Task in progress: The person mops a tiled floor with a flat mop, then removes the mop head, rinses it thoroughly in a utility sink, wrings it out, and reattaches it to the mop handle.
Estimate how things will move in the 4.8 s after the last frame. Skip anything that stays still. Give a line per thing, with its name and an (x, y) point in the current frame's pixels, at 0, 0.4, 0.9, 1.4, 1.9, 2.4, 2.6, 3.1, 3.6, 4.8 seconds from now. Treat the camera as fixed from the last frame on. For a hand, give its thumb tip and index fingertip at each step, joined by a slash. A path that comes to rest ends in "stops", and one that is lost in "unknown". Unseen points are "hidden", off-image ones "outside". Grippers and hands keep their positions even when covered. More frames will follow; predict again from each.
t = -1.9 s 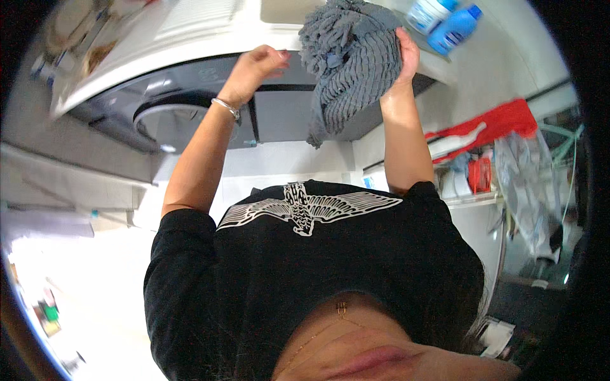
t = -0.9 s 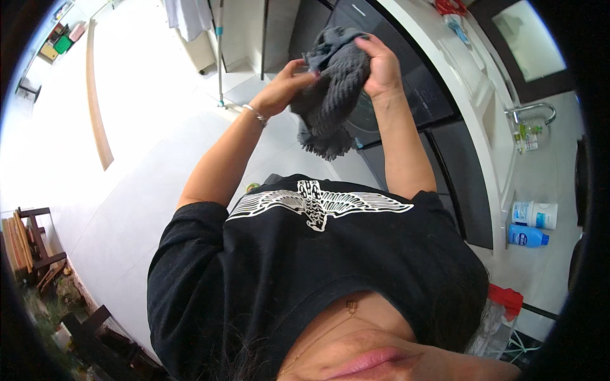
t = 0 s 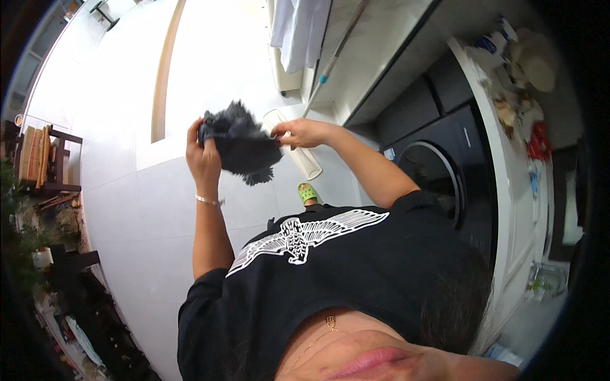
gray chenille mop pad: (241, 145) (199, 186) (204, 244) (206, 246) (216, 258) (221, 272) (213, 270) (232, 263) (233, 260) (131, 351)
flat mop with metal handle: (324, 76) (332, 76) (317, 127) (219, 128) (179, 134) (195, 176) (196, 187) (219, 187) (249, 153) (361, 196)
left hand: (205, 130)/(202, 118) (175, 195)/(169, 187) (176, 256)/(170, 253) (186, 260)/(177, 257) (193, 272)/(185, 269) (194, 291)/(185, 290) (193, 296)/(183, 296) (190, 295)/(177, 295) (201, 298)/(189, 299) unknown
right hand: (280, 144)/(273, 138) (345, 60)/(344, 54) (340, 130)/(344, 127) (256, 137)/(254, 133) (184, 147)/(193, 146) (210, 188)/(224, 184) (219, 199)/(232, 191) (246, 204)/(258, 196) (270, 191)/(280, 182) (229, 221)/(200, 231)

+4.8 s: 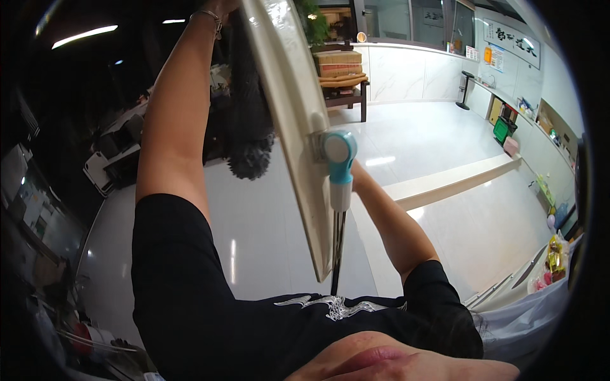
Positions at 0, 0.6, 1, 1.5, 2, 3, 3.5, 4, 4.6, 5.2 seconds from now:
gray chenille mop pad: (248, 110) (313, 10) (257, 95) hidden hidden hidden hidden (335, 182) (335, 213) (336, 216)
flat mop with metal handle: (339, 224) (331, 240) (342, 237) (362, 240) (362, 242) (363, 237) (363, 240) (378, 230) (387, 246) (385, 243)
left hand: outside/(251, 5) outside outside (327, 166)/(328, 167) (354, 172)/(357, 174) (350, 227)/(352, 227) (346, 213)/(349, 213) (332, 219)/(330, 217) (333, 273)/(336, 253) (338, 266)/(330, 261)
right hand: (321, 167)/(315, 151) (322, 170)/(314, 165) (352, 163)/(344, 169) (381, 165)/(373, 176) (397, 166)/(376, 175) (360, 209)/(366, 196) (356, 218)/(356, 210) (386, 208)/(378, 208) (395, 255)/(373, 251) (389, 260)/(380, 254)

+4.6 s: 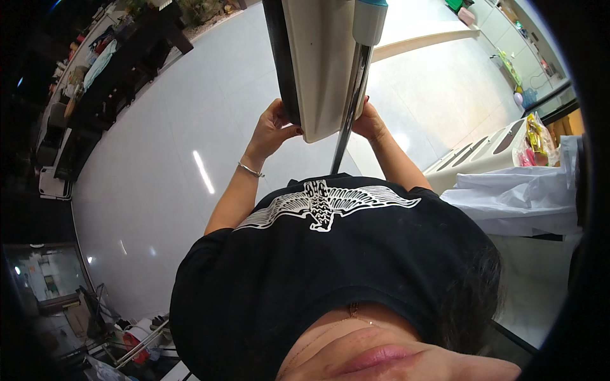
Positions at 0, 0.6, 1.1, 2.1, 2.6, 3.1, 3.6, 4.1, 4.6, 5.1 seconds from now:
gray chenille mop pad: (281, 62) (284, 65) (284, 49) (258, 7) (272, 7) outside outside (130, 97) (65, 184) (54, 249)
flat mop with metal handle: (356, 86) (352, 82) (348, 79) (320, 75) (319, 104) (220, 66) (142, 111) (117, 155) (79, 219) (70, 263)
left hand: (302, 130)/(297, 106) (305, 121)/(293, 117) (309, 112)/(298, 109) (291, 83)/(292, 65) (288, 113)/(282, 90) (194, 221)/(182, 218) (216, 249)/(218, 253) (85, 229)/(83, 225) outside (53, 337)/(58, 328)
right hand: (367, 96)/(340, 95) (362, 102)/(349, 98) (369, 101)/(372, 104) (356, 210)/(352, 212) (303, 159)/(309, 169) (204, 15)/(215, 27) (137, 48)/(146, 52) (121, 111)/(123, 112) (101, 183)/(102, 180) (79, 263)/(84, 265)

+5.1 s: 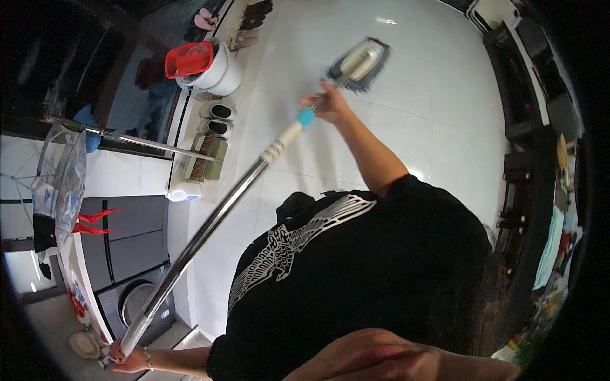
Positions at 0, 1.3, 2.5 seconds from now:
gray chenille mop pad: (360, 65) outside outside
flat mop with metal handle: (284, 143) (252, 16) (323, 8)
left hand: (108, 366)/(116, 360) (208, 14)/(207, 20) outside
right hand: (320, 85)/(314, 93) (250, 29)/(250, 30) (349, 40)/(345, 40)

